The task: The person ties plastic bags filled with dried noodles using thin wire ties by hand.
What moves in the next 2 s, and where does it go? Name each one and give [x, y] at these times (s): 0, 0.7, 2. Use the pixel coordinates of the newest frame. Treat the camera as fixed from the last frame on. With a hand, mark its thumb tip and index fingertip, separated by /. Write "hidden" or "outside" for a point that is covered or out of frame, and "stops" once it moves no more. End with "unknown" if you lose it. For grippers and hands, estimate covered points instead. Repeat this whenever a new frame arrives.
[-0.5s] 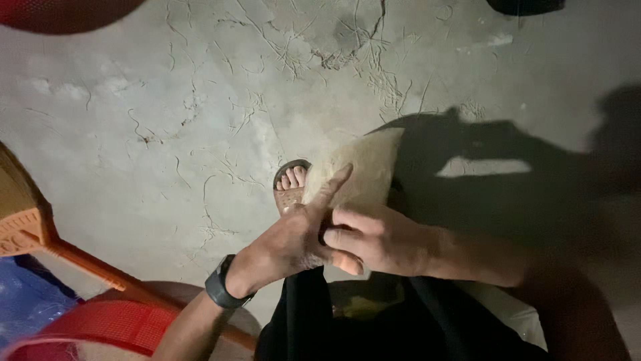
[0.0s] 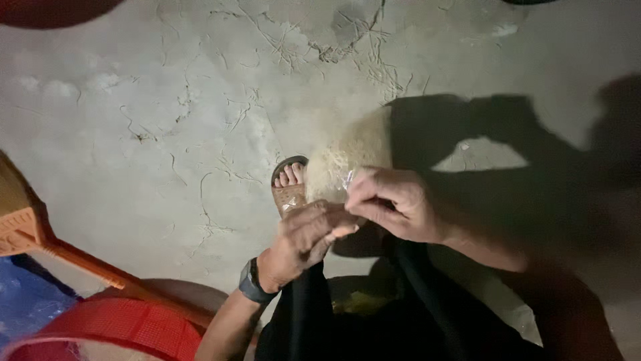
left hand: [344, 232]/[355, 228] [344, 229]/[337, 224] [339, 223]/[331, 229]
right hand: [354, 213]/[349, 212] [336, 217]/[326, 217] [340, 223]/[343, 227]

